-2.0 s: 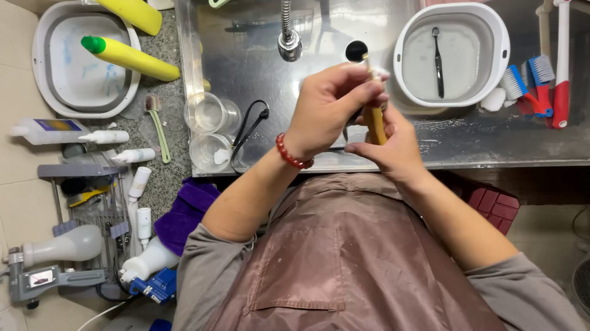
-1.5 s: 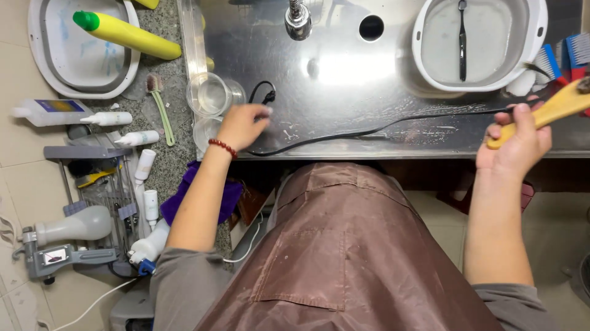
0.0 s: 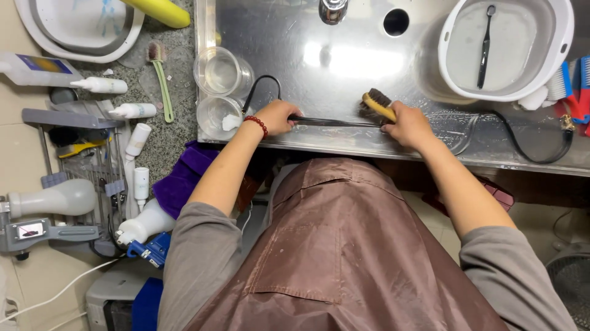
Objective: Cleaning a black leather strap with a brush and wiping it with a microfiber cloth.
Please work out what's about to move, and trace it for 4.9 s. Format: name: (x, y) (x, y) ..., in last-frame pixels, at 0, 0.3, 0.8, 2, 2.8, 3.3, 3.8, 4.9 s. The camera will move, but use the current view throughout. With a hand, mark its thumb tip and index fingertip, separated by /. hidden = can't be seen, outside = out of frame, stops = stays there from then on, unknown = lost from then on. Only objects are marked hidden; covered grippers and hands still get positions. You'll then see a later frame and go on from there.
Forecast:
black leather strap: (364, 124) (366, 119) (370, 112) (387, 107) (392, 114) (404, 122) (413, 137) (437, 133)
wooden brush with dark bristles: (382, 108) (388, 109) (397, 105) (325, 107) (300, 106) (335, 106) (360, 113) (377, 103)
left hand: (290, 124)/(301, 116) (290, 111)/(302, 107) (277, 104)/(286, 99) (280, 106)/(279, 105) (282, 106)/(279, 102) (278, 106)/(277, 103) (280, 104)/(279, 103) (324, 116)/(323, 102)
right hand: (385, 126)/(394, 111) (393, 129)/(398, 115) (404, 120)/(408, 108) (323, 115)/(334, 109) (309, 116)/(315, 109) (338, 118)/(347, 115) (362, 122)/(370, 118) (382, 113)/(390, 106)

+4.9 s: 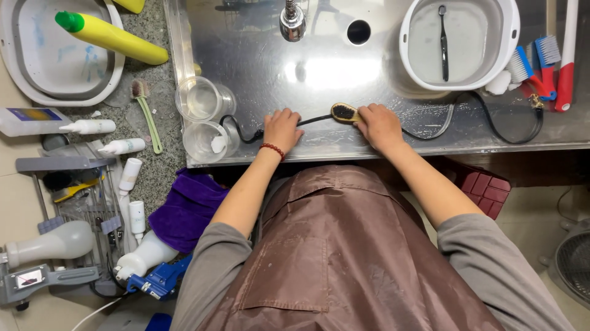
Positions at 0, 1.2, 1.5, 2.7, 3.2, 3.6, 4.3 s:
black leather strap: (410, 134) (366, 112) (368, 111) (378, 109) (399, 107) (378, 105) (404, 106)
wooden brush with dark bristles: (348, 114) (392, 113) (395, 113) (405, 112) (320, 123) (329, 115) (374, 112)
left hand: (302, 133)/(299, 120) (302, 125)/(294, 130) (301, 124)/(294, 130) (300, 122)/(295, 129) (299, 118)/(294, 122) (290, 119)/(294, 123) (296, 114)/(299, 120)
right hand: (355, 123)/(361, 116) (395, 123)/(401, 114) (402, 122)/(406, 110) (411, 123)/(417, 113) (332, 134)/(337, 123) (330, 126)/(339, 122) (377, 118)/(380, 116)

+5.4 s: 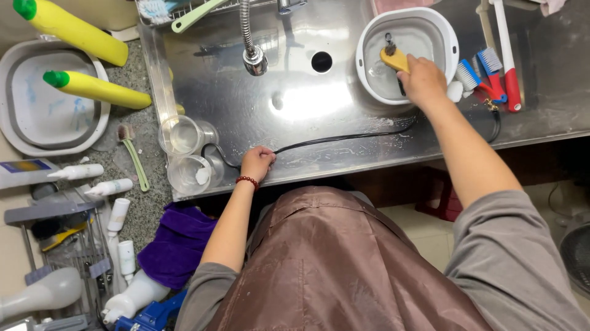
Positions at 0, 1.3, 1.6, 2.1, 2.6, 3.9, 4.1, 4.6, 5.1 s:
black leather strap: (369, 135) (338, 135) (344, 140) (345, 141) (336, 134) (380, 130) (352, 130) (340, 136) (338, 137)
wooden brush with dark bristles: (396, 60) (342, 107) (264, 162) (287, 147) (254, 160) (326, 132) (388, 126) (363, 134) (364, 134)
left hand: (273, 156)/(272, 156) (245, 168)/(244, 160) (244, 169)/(242, 163) (239, 169)/(238, 166) (242, 169)/(239, 165) (244, 165)/(240, 162) (239, 165)/(235, 162) (332, 143)/(329, 136) (326, 142)/(325, 141)
right hand: (399, 72)/(409, 54) (349, 119)/(347, 100) (280, 162)/(266, 153) (298, 154)/(292, 137) (267, 164)/(255, 149) (338, 141)/(335, 123) (400, 137)/(395, 117) (373, 143)/(369, 123) (375, 143)/(369, 123)

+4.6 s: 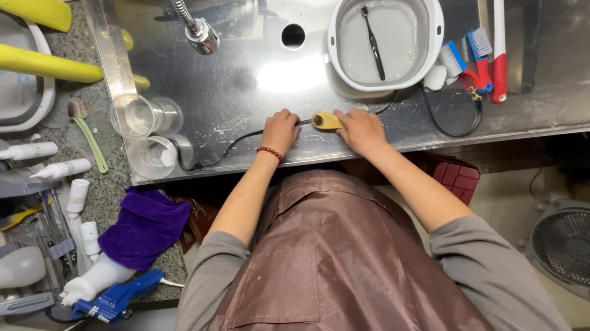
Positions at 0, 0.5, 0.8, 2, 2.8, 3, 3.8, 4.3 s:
black leather strap: (306, 121) (304, 123) (299, 125) (305, 115) (315, 119) (326, 118) (327, 115) (320, 123)
wooden brush with dark bristles: (328, 121) (330, 121) (320, 120) (337, 111) (333, 115) (384, 103) (375, 102) (429, 98)
left hand: (297, 129)/(295, 121) (291, 127)/(290, 126) (290, 129)/(289, 128) (254, 143)/(253, 145) (312, 123)/(311, 122) (310, 124)/(309, 124) (306, 127)/(305, 125) (302, 131)/(299, 130)
right hand: (338, 132)/(335, 110) (340, 132)/(336, 110) (338, 128)/(335, 107) (350, 122)/(343, 101) (342, 127)/(346, 102) (371, 115)/(382, 96) (384, 114)/(397, 96) (418, 106)/(436, 94)

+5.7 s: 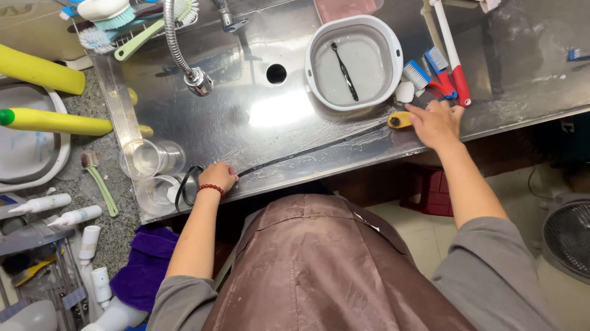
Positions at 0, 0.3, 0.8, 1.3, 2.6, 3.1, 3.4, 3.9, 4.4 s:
black leather strap: (277, 161) (299, 151) (300, 152) (299, 152) (242, 183) (269, 154) (267, 162) (253, 143) (255, 129)
wooden brush with dark bristles: (403, 120) (351, 131) (377, 128) (380, 121) (255, 171) (220, 159) (241, 111) (191, 151) (194, 154)
left hand: (235, 179)/(232, 177) (291, 159)/(293, 153) (293, 156)/(291, 154) (291, 157)/(290, 155) (203, 185)/(200, 180) (215, 177)/(219, 178) (205, 178)/(215, 162) (194, 150)/(194, 126) (193, 150)/(188, 124)
right hand: (412, 118)/(408, 108) (356, 129)/(366, 124) (382, 127)/(393, 124) (385, 120)/(397, 120) (265, 181)/(266, 167) (223, 170)/(225, 161) (239, 134)/(252, 125) (201, 162)/(195, 135) (204, 161)/(199, 137)

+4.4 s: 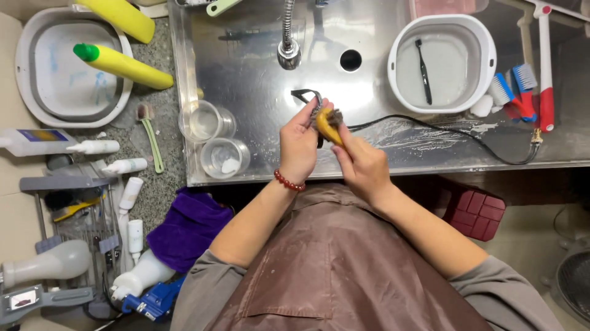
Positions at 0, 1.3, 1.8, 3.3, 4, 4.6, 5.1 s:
black leather strap: (392, 116) (402, 97) (407, 104) (406, 96) (411, 100) (352, 156) (352, 170)
wooden brush with dark bristles: (331, 128) (351, 132) (337, 132) (341, 110) (332, 131) (495, 122) (465, 130)
left hand: (316, 122)/(317, 93) (318, 113)/(323, 108) (313, 117)/(316, 113) (328, 128)/(344, 116) (320, 133)/(324, 118) (245, 190)/(228, 154) (171, 300)/(191, 271)
right hand: (337, 137)/(343, 112) (359, 153)/(366, 124) (350, 154)/(355, 123) (353, 140)/(355, 109) (343, 151)/(348, 120) (493, 136)/(503, 124) (470, 142)/(477, 128)

